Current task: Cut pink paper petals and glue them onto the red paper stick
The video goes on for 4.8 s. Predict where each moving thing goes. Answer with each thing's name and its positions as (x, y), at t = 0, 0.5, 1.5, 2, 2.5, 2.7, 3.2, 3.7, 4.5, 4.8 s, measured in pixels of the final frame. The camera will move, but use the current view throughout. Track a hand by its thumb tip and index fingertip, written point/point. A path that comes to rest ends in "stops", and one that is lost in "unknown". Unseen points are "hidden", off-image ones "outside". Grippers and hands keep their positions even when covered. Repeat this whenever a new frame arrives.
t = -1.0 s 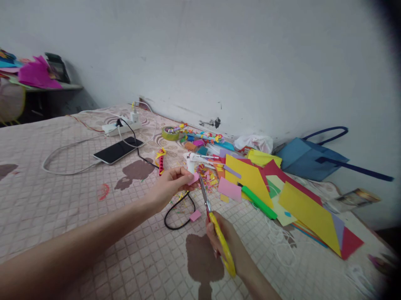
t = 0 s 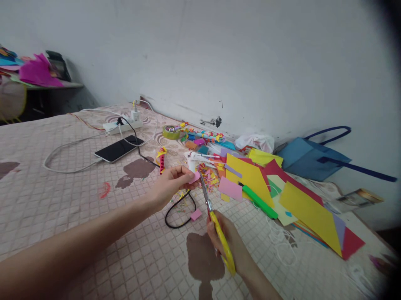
yellow and red handled scissors: (213, 218) (213, 218) (213, 218) (213, 218) (212, 217) (212, 217) (221, 214) (233, 208) (217, 217) (213, 218)
small pink paper petal piece: (195, 177) (196, 176) (197, 181) (196, 181) (196, 181) (196, 181) (202, 187) (208, 216) (201, 186) (198, 181)
left hand: (197, 175)/(194, 180) (196, 176)/(194, 180) (200, 181)/(195, 184) (199, 181)/(194, 185) (199, 181)/(194, 184) (199, 181)/(194, 184) (202, 192)/(200, 190) (208, 214)/(211, 225) (203, 187)/(197, 191) (200, 182)/(195, 185)
right hand: (204, 220)/(210, 231) (202, 221)/(211, 231) (203, 221)/(208, 229) (203, 223)/(210, 230) (204, 222)/(210, 230) (203, 221)/(210, 229) (218, 211)/(212, 223) (214, 212)/(219, 214) (210, 215)/(209, 226) (205, 219)/(208, 231)

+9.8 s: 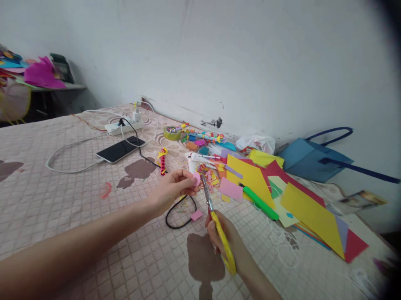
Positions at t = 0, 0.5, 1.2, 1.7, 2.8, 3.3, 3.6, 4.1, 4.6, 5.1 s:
yellow and red handled scissors: (214, 219) (233, 212) (224, 213) (216, 218) stops
small pink paper petal piece: (197, 179) (209, 216) (201, 189) (197, 179) (196, 178) (195, 178) (195, 175) stops
left hand: (199, 181)/(193, 182) (212, 216)/(208, 213) (204, 191)/(197, 194) (200, 179)/(194, 182) (199, 180)/(194, 182) (197, 176)/(194, 180) (198, 181)/(197, 184) (198, 179)/(193, 181) stops
right hand: (206, 220)/(210, 230) (213, 213)/(219, 214) (215, 212)/(216, 224) (206, 221)/(215, 229) (205, 222)/(214, 230) stops

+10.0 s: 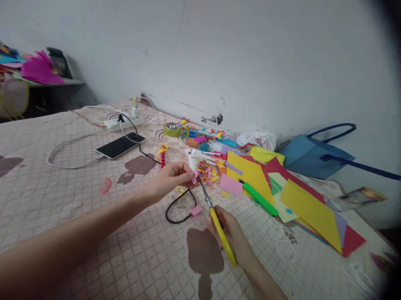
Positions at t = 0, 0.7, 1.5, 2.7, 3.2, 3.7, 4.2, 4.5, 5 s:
yellow and red handled scissors: (214, 215) (213, 215) (213, 216) (213, 216) (214, 217) (214, 218) (225, 210) (225, 208) (226, 206)
small pink paper petal piece: (194, 177) (193, 175) (193, 172) (193, 172) (191, 173) (191, 175) (200, 188) (204, 195) (204, 197)
left hand: (198, 175)/(194, 179) (196, 173)/(192, 177) (194, 170)/(190, 173) (195, 170)/(190, 174) (194, 172)/(188, 173) (193, 175)/(188, 174) (201, 186)/(197, 190) (204, 197)/(202, 196) (206, 201)/(202, 199)
right hand: (204, 220)/(211, 225) (203, 219)/(211, 225) (202, 219)/(210, 227) (203, 220)/(209, 227) (203, 218)/(210, 230) (204, 220)/(210, 229) (217, 207)/(216, 217) (217, 204)/(218, 217) (214, 207)/(216, 214)

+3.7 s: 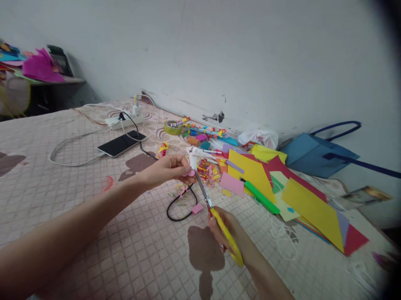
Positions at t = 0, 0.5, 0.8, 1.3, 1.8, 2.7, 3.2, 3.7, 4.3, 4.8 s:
yellow and red handled scissors: (216, 216) (226, 208) (226, 206) (228, 205) (225, 203) (217, 213) (214, 212) (214, 213) (215, 212) (218, 208)
small pink paper petal piece: (192, 172) (202, 186) (206, 193) (207, 195) (209, 203) (201, 177) (198, 174) (198, 174) (197, 173) (184, 177)
left hand: (194, 172)/(189, 172) (202, 184)/(198, 188) (205, 195)/(203, 194) (207, 199)/(203, 197) (211, 208)/(205, 207) (202, 177)/(196, 181) (199, 174)/(194, 178) (200, 174)/(194, 177) (199, 172)/(194, 176) (178, 176)/(176, 180)
right hand: (205, 218)/(211, 227) (219, 205)/(217, 215) (218, 202)/(219, 215) (215, 205)/(218, 212) (209, 210)/(215, 209) (208, 211)/(213, 224) (204, 215)/(210, 223) (204, 216)/(211, 223) (203, 215)/(212, 223) (206, 211)/(217, 219)

